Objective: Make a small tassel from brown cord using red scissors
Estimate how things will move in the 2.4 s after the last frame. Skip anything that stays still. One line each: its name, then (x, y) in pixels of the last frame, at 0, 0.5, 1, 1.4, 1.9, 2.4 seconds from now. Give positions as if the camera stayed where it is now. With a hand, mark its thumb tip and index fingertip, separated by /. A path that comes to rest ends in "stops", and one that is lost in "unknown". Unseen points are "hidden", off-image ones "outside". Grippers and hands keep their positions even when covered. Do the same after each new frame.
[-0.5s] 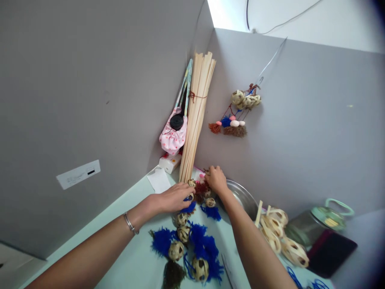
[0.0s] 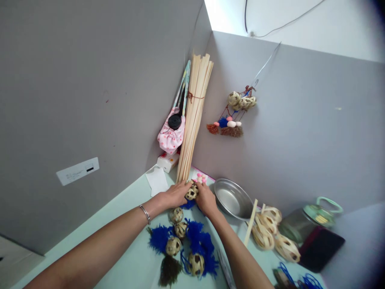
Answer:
bunch of woven balls with mostly brown tassels: (192, 193) (183, 242) (178, 262) (201, 220) (182, 211) (199, 209)
bunch of woven balls with blue and olive tassels: (182, 247) (182, 247) outside outside outside hidden
left hand: (186, 202)/(193, 188) (159, 253)/(187, 209) outside/(179, 246) outside/(180, 253) outside unknown
right hand: (197, 194)/(194, 184) (188, 261)/(187, 221) (182, 279)/(174, 242) (202, 226)/(200, 203) (189, 216)/(184, 201) (205, 213)/(202, 200)

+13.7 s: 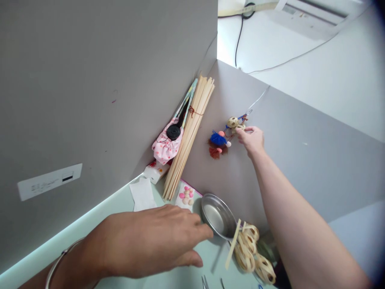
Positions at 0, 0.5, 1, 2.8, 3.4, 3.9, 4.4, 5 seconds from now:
red-handled scissors: (205, 283) (205, 283) (205, 283) (205, 283) (205, 283) (205, 283) outside outside
woven ball with reddish-brown tassel and pink bead: (235, 135) (255, 139) (260, 141) (236, 182) outside outside outside outside
left hand: (203, 267)/(207, 251) (203, 268)/(209, 253) (202, 266)/(206, 250) (201, 258)/(203, 245) outside (185, 276)/outside outside/(183, 278) outside/(179, 261)
right hand: (239, 128)/(245, 128) (265, 130)/(265, 126) (253, 123)/(258, 126) (226, 168)/(228, 175) outside outside outside outside

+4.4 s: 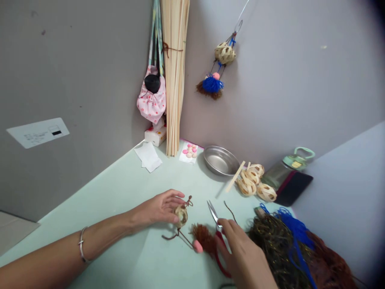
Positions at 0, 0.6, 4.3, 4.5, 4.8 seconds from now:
red-handled scissors: (220, 233) (225, 240) (231, 223) stops
left hand: (180, 221)/(184, 198) (177, 207)/(180, 188) (186, 157)/(187, 155) (188, 157)/(190, 154) (198, 176)/(200, 176)
right hand: (218, 235)/(214, 229) (228, 265)/(221, 228) unknown

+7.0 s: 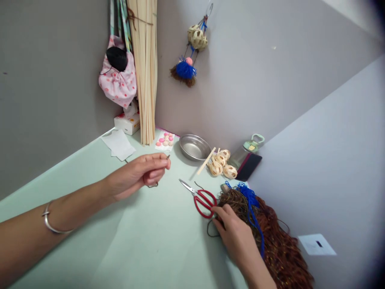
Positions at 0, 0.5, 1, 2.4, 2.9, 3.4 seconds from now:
red-handled scissors: (201, 198) (201, 198) (201, 198) (195, 193) (260, 212) (198, 260)
short brown cord: (153, 184) (152, 203) (156, 189) (51, 97) (71, 109) (93, 121)
long brown cord with gold flecks: (200, 187) (201, 184) (212, 187) (119, 142) (131, 158) (146, 178)
left hand: (168, 162)/(164, 170) (176, 173)/(177, 191) (220, 200)/(221, 205) outside unknown
right hand: (219, 216)/(214, 214) (207, 182)/(206, 186) (221, 188)/(221, 193) (204, 196)/(196, 186) (244, 209)/(244, 194) (211, 214)/(210, 200)

